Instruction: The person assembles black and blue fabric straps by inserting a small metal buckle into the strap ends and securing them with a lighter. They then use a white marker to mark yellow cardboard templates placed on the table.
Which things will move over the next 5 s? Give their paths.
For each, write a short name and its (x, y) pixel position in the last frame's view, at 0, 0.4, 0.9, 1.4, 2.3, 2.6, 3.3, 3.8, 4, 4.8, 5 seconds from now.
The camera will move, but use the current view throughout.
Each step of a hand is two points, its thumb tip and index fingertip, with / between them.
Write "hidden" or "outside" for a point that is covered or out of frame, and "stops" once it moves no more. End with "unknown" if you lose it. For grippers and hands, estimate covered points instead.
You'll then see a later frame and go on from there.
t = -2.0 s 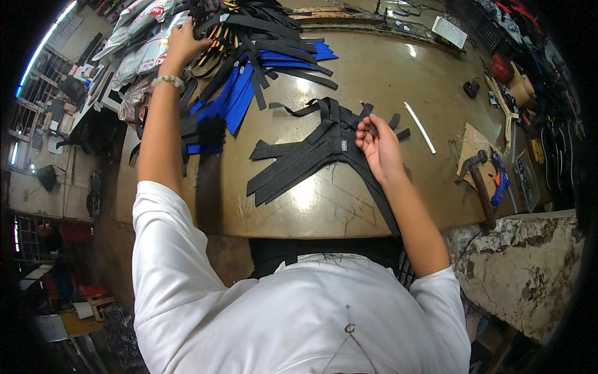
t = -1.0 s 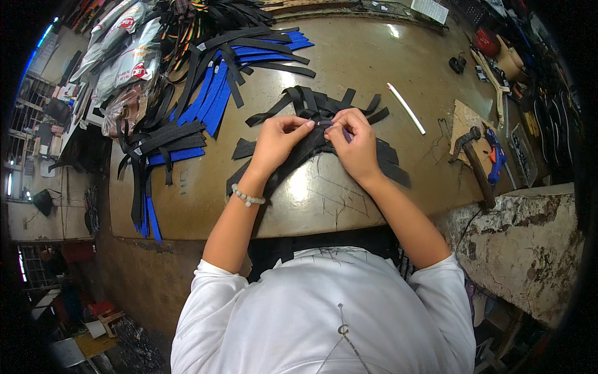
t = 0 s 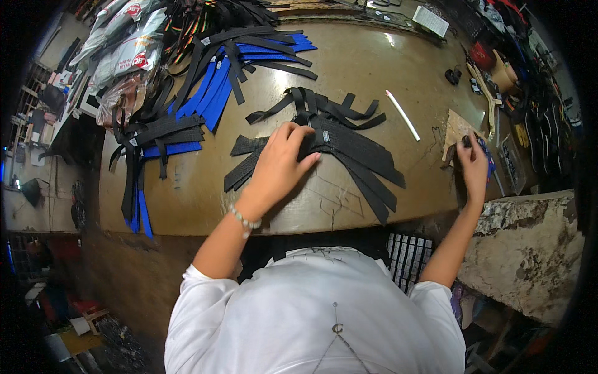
thin purple stick with glowing tip: (466, 141) (400, 113) (309, 134) (331, 118) (322, 134) (320, 135) (382, 108) (364, 109) (382, 101) (311, 120) (309, 124)
black webbing strap assembly: (316, 137) (308, 129) (303, 136) (303, 135) (309, 132) (309, 132) (297, 68) (219, 41) stops
black webbing strap assembly: hidden (326, 144) (326, 144) (326, 144) (326, 144) (326, 144) (326, 144) (326, 144) (304, 126) (306, 132) (303, 134)
left hand: (316, 157)/(311, 132) (301, 139)/(296, 130) (293, 143)/(289, 144) (291, 142)/(287, 143) (304, 136)/(300, 130) (302, 131)/(298, 127) (273, 77)/(275, 56) (295, 140)/(284, 121) (302, 138)/(292, 121) (301, 129)/(298, 131) (295, 128)/(292, 132)
right hand: (463, 141)/(466, 131) (408, 122)/(405, 123) (313, 139)/(318, 138) (335, 122)/(339, 124) (328, 138)/(334, 138) (325, 138)/(332, 139) (386, 104)/(380, 107) (369, 106)/(363, 108) (391, 108)/(386, 110) (316, 122)/(321, 126) (314, 127)/(319, 129)

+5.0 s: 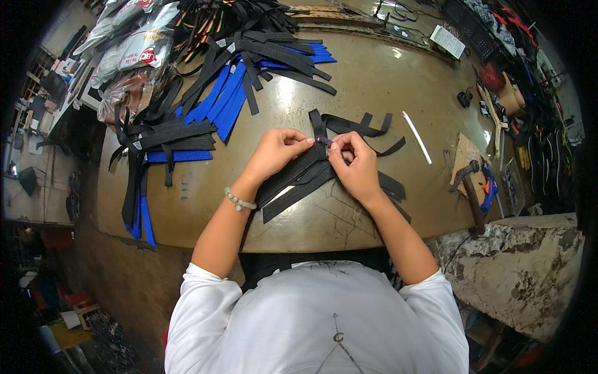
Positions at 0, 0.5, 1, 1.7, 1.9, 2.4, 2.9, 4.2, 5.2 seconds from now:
thin purple stick with glowing tip: (326, 141) (324, 146) (369, 115) (320, 142) (319, 144) (327, 139) (321, 144) (441, 163) (333, 161)
black webbing strap assembly: (319, 151) (317, 153) (322, 153) (315, 144) (315, 144) (317, 142) (315, 143) (231, 44) (231, 44)
black webbing strap assembly: (339, 164) (339, 164) (339, 164) (339, 164) (339, 164) (339, 164) (339, 164) (339, 164) (321, 169)
left hand: (311, 143)/(306, 147) (308, 138)/(306, 142) (312, 163)/(311, 149) (303, 148)/(298, 148) (300, 149)/(297, 149) (311, 157)/(302, 152) (309, 156)/(302, 150) (304, 130)/(291, 125) (317, 163)/(309, 163)
right hand: (331, 144)/(336, 147) (324, 149)/(332, 149) (382, 121)/(372, 124) (324, 147)/(330, 148) (321, 151)/(329, 151) (325, 139)/(332, 138) (321, 144)/(330, 138) (444, 172)/(442, 174) (337, 163)/(344, 164)

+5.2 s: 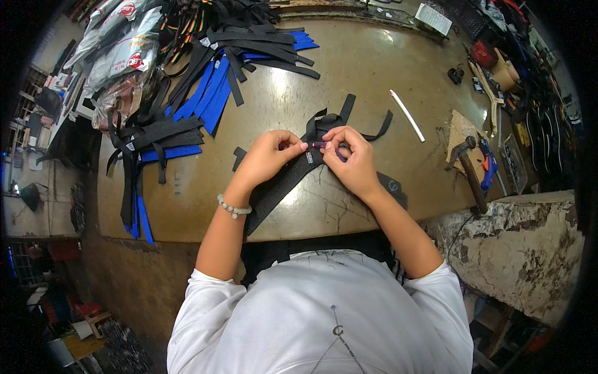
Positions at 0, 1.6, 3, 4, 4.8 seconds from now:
thin purple stick with glowing tip: (320, 145) (344, 114) (313, 158) (424, 138) (446, 141)
black webbing strap assembly: (310, 154) (312, 151) (302, 151) (248, 28) (212, 37)
left hand: (305, 148)/(298, 149) (309, 183)/(304, 169) (294, 152)/(289, 153) (227, 36)/(225, 18) outside
right hand: (325, 146)/(332, 147) (355, 114)/(350, 120) (308, 157)/(315, 148) (429, 142)/(428, 149) (452, 151)/(449, 153)

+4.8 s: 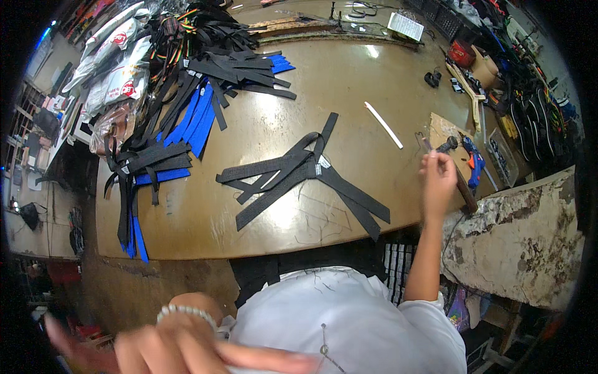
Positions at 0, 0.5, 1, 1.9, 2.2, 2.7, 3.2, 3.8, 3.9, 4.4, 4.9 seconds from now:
thin purple stick with glowing tip: (426, 145) (452, 146) (332, 147) (317, 151) (311, 153) (310, 154) (314, 159) (456, 150) (460, 146) (309, 155) (304, 164)
black webbing strap assembly: (312, 167) (310, 164) (309, 156) (308, 159) (307, 160) (305, 161) (301, 160) (308, 160) (309, 160) (300, 161) (299, 164)
left hand: (100, 373)/outside (304, 177)/(294, 155) (277, 106)/(291, 111) (300, 150)/(295, 153) (300, 151)/(293, 154) (296, 152)/(290, 154) (295, 150)/(289, 153) (308, 179)/(305, 158) (305, 171)/(303, 154) (295, 171)/(292, 171) (290, 173)/(287, 176)
right hand: (433, 153)/(430, 156) (450, 146)/(448, 154) (340, 151)/(334, 158) (321, 154)/(325, 160) (315, 156)/(323, 161) (313, 158)/(321, 162) (308, 156)/(320, 156) (455, 148)/(455, 153) (457, 148)/(455, 152) (314, 152)/(316, 155) (309, 165)/(313, 166)

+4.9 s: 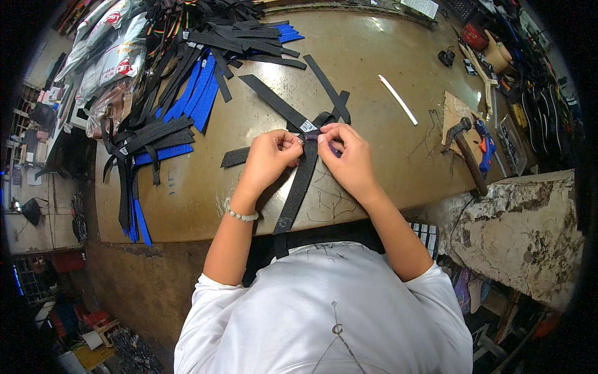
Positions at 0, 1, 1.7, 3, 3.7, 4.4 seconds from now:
thin purple stick with glowing tip: (315, 137) (330, 125) (331, 134) (352, 101) (360, 122) (372, 124)
black webbing strap assembly: (310, 137) (194, 37) stops
left hand: (300, 146)/(296, 149) (344, 173)/(332, 165) (337, 180)/(332, 178) (319, 152)/(311, 136) (330, 150)/(331, 142) (337, 162)/(336, 154)
right hand: (320, 138)/(324, 139) (339, 125)/(341, 127) (338, 134)/(343, 135) (361, 100)/(359, 107) (369, 125)/(360, 131) (379, 124)/(370, 129)

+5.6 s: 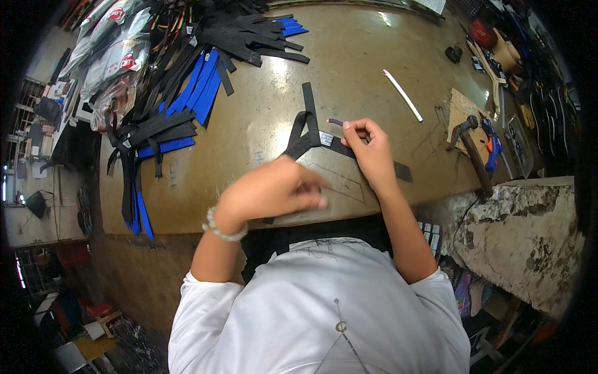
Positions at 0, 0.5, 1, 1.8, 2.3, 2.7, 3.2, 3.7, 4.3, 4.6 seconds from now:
thin purple stick with glowing tip: (339, 123) (419, 88) (325, 112) (306, 136) (327, 128) (322, 134) (394, 98) (391, 108) (390, 112) (388, 114)
black webbing strap assembly: (318, 138) (314, 125) (307, 133) (300, 137) (307, 136) (306, 137) (280, 66) (201, 47) (190, 37) (196, 25)
left hand: (317, 197)/(319, 183) (298, 138)/(296, 136) (296, 125)/(296, 132) (289, 133)/(289, 138) (326, 207)/(322, 195) (307, 162)/(297, 146) (270, 76)/(284, 52) (203, 57)/(195, 48) (191, 49)/(179, 40) (201, 32)/(188, 30)
right hand: (343, 126)/(345, 133) (423, 91)/(414, 93) (332, 114)/(330, 120) (306, 133)/(318, 134) (335, 130)/(339, 133) (327, 133)/(331, 134) (400, 100)/(392, 104) (396, 105)/(390, 110) (394, 108)/(387, 113) (392, 109)/(385, 115)

